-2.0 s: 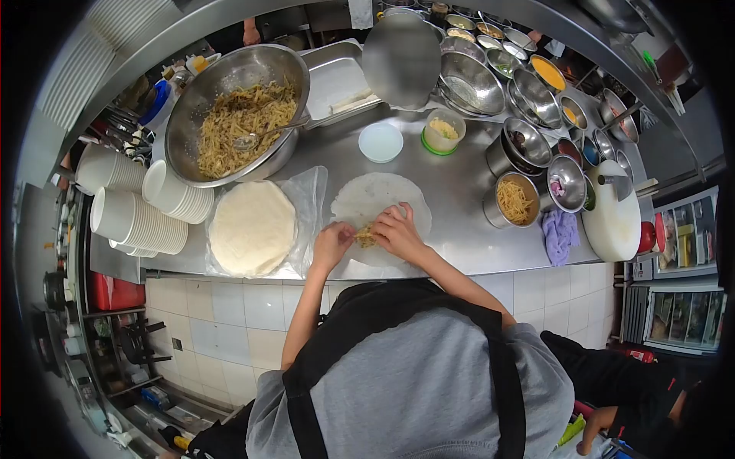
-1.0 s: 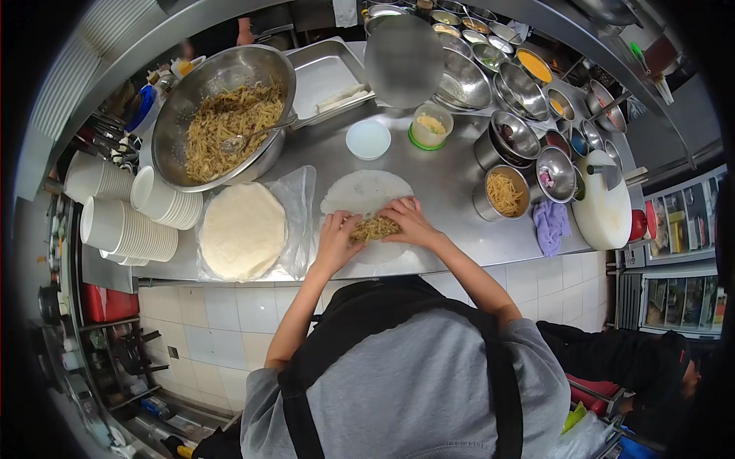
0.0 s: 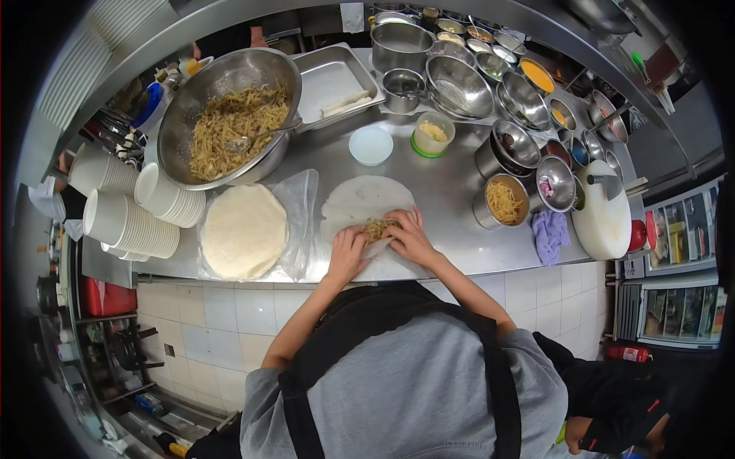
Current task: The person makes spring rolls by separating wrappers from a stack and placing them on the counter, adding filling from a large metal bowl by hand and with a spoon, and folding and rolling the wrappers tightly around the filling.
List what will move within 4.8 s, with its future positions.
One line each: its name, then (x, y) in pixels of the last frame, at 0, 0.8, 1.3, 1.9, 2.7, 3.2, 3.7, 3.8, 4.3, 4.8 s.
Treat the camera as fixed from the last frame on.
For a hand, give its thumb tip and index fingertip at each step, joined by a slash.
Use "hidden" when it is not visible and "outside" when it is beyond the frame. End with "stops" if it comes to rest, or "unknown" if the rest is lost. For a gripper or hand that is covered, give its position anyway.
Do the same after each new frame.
left hand: (369, 251)/(367, 240) (360, 231)/(357, 225) (358, 217)/(353, 215) (362, 234)/(364, 217) (363, 239)/(364, 223) (363, 226)/(358, 219) (363, 214)/(373, 205) (363, 216)/(376, 205) (378, 220)/(394, 207) (377, 221)/(386, 209)
right hand: (392, 242)/(388, 237) (386, 222)/(387, 219) (382, 212)/(381, 199) (374, 233)/(369, 219) (380, 234)/(376, 221) (380, 223)/(381, 213) (375, 210)/(374, 202) (385, 211)/(379, 200) (416, 210)/(404, 201) (397, 209)/(396, 194)

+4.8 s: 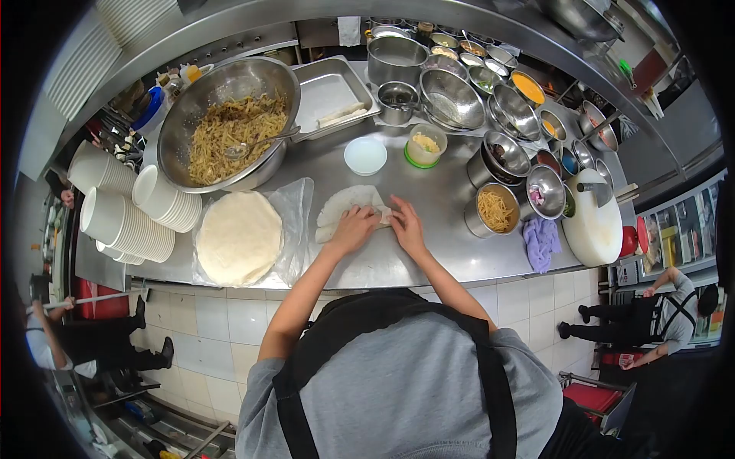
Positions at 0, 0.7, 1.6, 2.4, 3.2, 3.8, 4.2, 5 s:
left hand: (371, 229)/(379, 217) (358, 234)/(358, 217) (332, 235)/(321, 218) (350, 232)/(346, 217) (346, 219)/(347, 208) (347, 226)/(353, 207) (347, 225)/(357, 205) (343, 221)/(349, 203)
right hand: (390, 217)/(389, 203) (379, 234)/(374, 214) (379, 234)/(375, 215) (380, 226)/(373, 218) (376, 210)/(372, 202) (375, 218)/(372, 207) (370, 177)/(364, 170) (336, 203)/(328, 197)

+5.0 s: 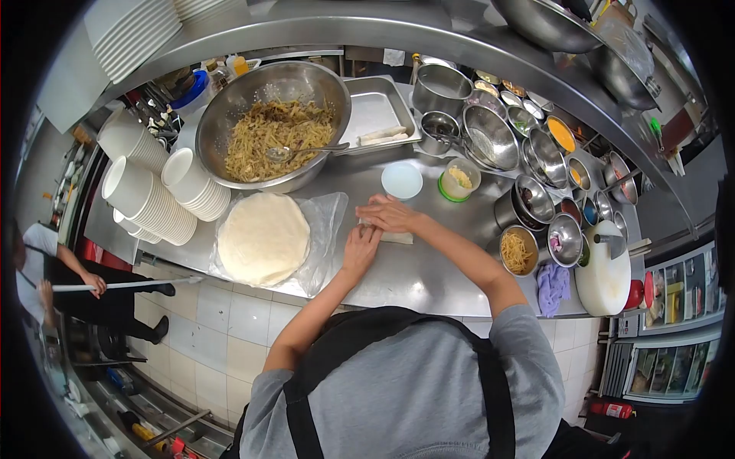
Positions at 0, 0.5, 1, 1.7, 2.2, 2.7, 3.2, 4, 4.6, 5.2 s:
thin spring roll wrapper with filling: (385, 234) (387, 230) (384, 230) (384, 229) (388, 230) (388, 231) (389, 231) (388, 221) (388, 216) (386, 240)
left hand: (372, 241)/(381, 224) (372, 243)/(380, 228) (372, 242)/(379, 228) (373, 242)/(379, 229) (372, 245)/(379, 230) (371, 240)/(379, 228) (370, 240)/(378, 227) (371, 216)/(369, 209) (371, 223)/(382, 210) (370, 248)/(381, 235)
right hand: (367, 223)/(360, 215) (394, 202)/(398, 197) (380, 224)/(377, 215) (393, 228)/(389, 220) (406, 224)/(400, 216) (412, 227)/(402, 223) (404, 247)/(405, 234) (405, 218)/(407, 217) (399, 228)/(398, 208) (398, 253)/(400, 241)

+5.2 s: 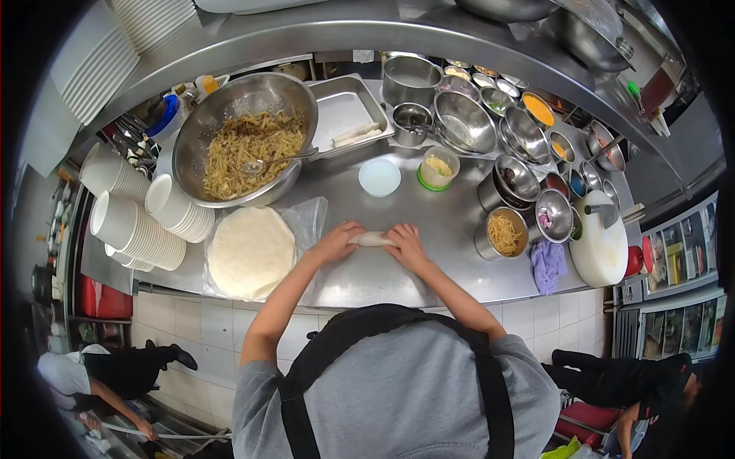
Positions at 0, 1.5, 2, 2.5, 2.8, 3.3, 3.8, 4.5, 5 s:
thin spring roll wrapper with filling: (371, 239) hidden hidden (351, 126) stops
left hand: (356, 249)/(364, 234) (360, 122)/(358, 112) (374, 123)/(374, 114) (302, 243)/(301, 232) (275, 253)/(255, 237) (274, 262)/(266, 252) (255, 280)/(254, 276) (250, 266)/(247, 261) (259, 288)/(221, 273)
right hand: (384, 250)/(384, 238) (448, 245)/(450, 234) (445, 241)/(447, 228) (402, 232)/(399, 219) (369, 239)/(361, 226) (369, 249)/(362, 234) (367, 247)/(359, 231) (259, 271)/(255, 262) (247, 245)/(251, 243)

